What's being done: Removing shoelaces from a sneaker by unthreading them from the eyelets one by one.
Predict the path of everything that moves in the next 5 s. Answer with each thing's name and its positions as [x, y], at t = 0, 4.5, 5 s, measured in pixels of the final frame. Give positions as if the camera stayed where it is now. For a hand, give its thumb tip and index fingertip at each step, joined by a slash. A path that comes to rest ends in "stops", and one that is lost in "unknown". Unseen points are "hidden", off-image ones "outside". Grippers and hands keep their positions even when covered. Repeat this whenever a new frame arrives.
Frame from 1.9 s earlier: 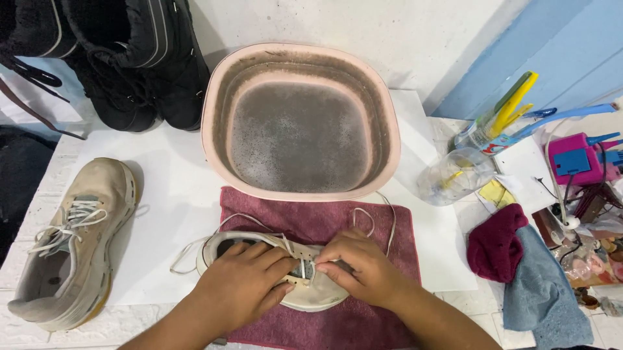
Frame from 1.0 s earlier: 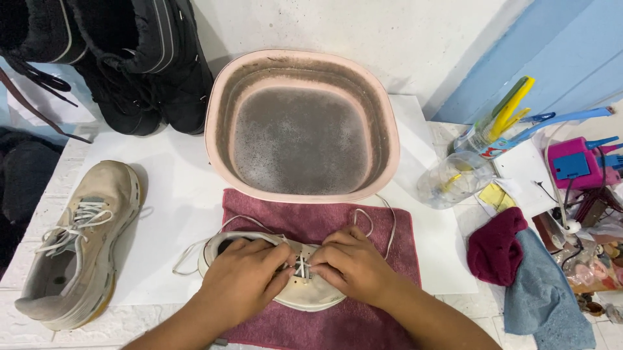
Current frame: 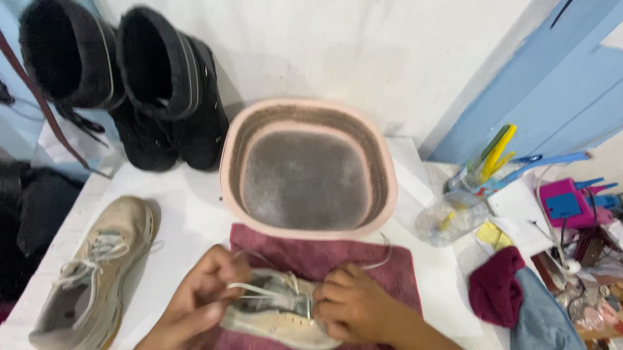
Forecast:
white shoelace: [268, 291] [226, 275] [226, 275]

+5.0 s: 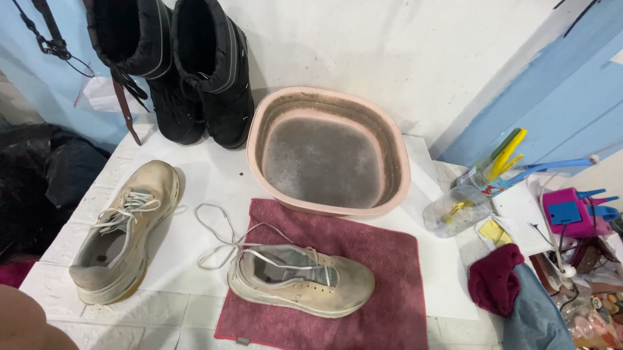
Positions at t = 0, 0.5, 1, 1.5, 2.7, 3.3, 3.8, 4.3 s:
white shoelace: [243, 247] [243, 247] [246, 242] [243, 241] [277, 237] [335, 258] [387, 264] [361, 265]

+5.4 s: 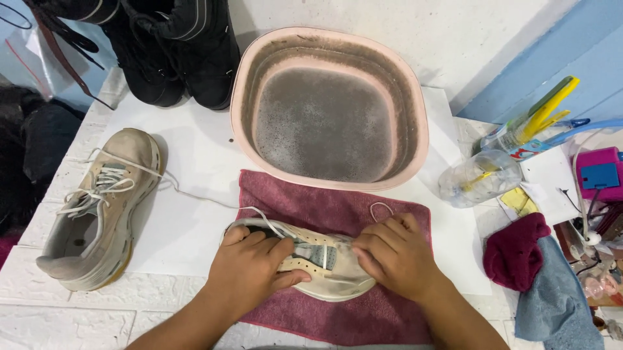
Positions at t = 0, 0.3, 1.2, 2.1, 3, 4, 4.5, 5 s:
white shoelace: [324, 255] [394, 245] [328, 264] [332, 249] [457, 255] [342, 257] [492, 241] [504, 266]
left hand: [312, 276]/[283, 254] [313, 276]/[286, 255] [314, 270]/[285, 257] [315, 278]/[303, 239] [310, 273]/[302, 226] stops
right hand: [355, 245]/[359, 245] [418, 218]/[420, 217] [345, 286]/[353, 288] [331, 254]/[336, 257] outside/[613, 260] [363, 236]/[359, 238] [601, 232]/[596, 229] outside/[599, 258]

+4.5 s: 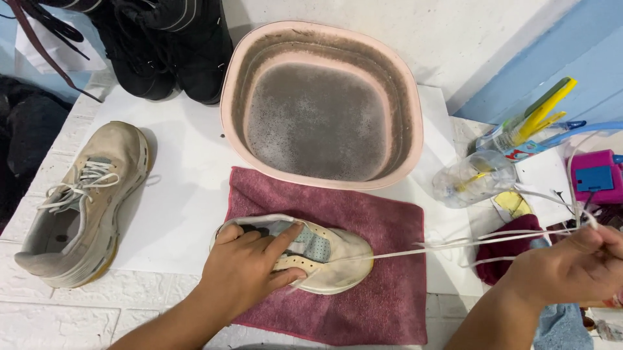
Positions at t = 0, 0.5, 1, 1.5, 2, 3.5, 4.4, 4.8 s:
white shoelace: [487, 240] [498, 265] [420, 233] [377, 236] [367, 244] [384, 322] [370, 273] [361, 244]
left hand: [304, 272]/[298, 225] [305, 271]/[298, 225] [308, 269]/[297, 261] [301, 277]/[296, 275] [308, 276]/[288, 274] [388, 327]/[399, 251] [362, 193]/[372, 193] [360, 196]/[353, 217]
right hand: [596, 233]/[591, 230] outside/[592, 259] [340, 266]/[337, 255] [405, 215]/[401, 216] [371, 252]/[361, 230] [396, 298]/[379, 289] [364, 279]/[367, 267] [352, 285]/[348, 252]

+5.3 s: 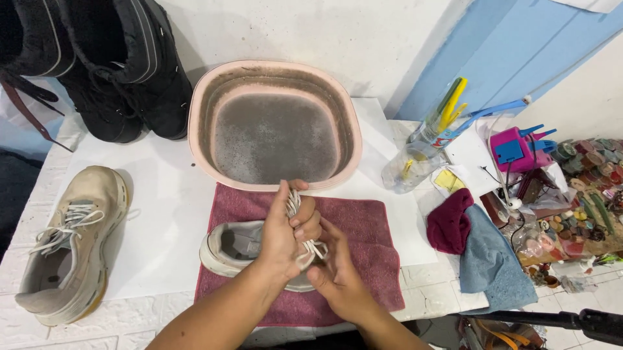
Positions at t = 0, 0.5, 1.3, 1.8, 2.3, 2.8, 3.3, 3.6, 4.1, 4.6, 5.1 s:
white shoelace: [302, 228] [357, 242] [419, 149] [453, 98] [453, 98] [453, 98] [453, 98] [453, 98] hidden hidden hidden
long blue toothbrush: [484, 114] [484, 114] [484, 114] [493, 103] [487, 99] [491, 78] [471, 108] [507, 86] [468, 101] [465, 103] [464, 111]
left hand: [283, 183]/[304, 189] [364, 262]/[362, 221] [353, 276]/[360, 265] [350, 273]/[359, 267] [348, 280]/[354, 271] [352, 280]/[357, 269] [354, 279]/[358, 270] [353, 278]/[357, 270] [352, 280]/[356, 271] [351, 278]/[355, 270] [351, 281]/[355, 275]
right hand: [312, 269]/[319, 223] [373, 220]/[338, 209] [477, 93]/[475, 99] [486, 105]/[485, 116] [477, 96]/[477, 106] [489, 81]/[482, 83] [472, 112]/[464, 112] [507, 87]/[505, 86] [465, 103]/[464, 110] [457, 107]/[465, 119] [463, 115]/[465, 125]

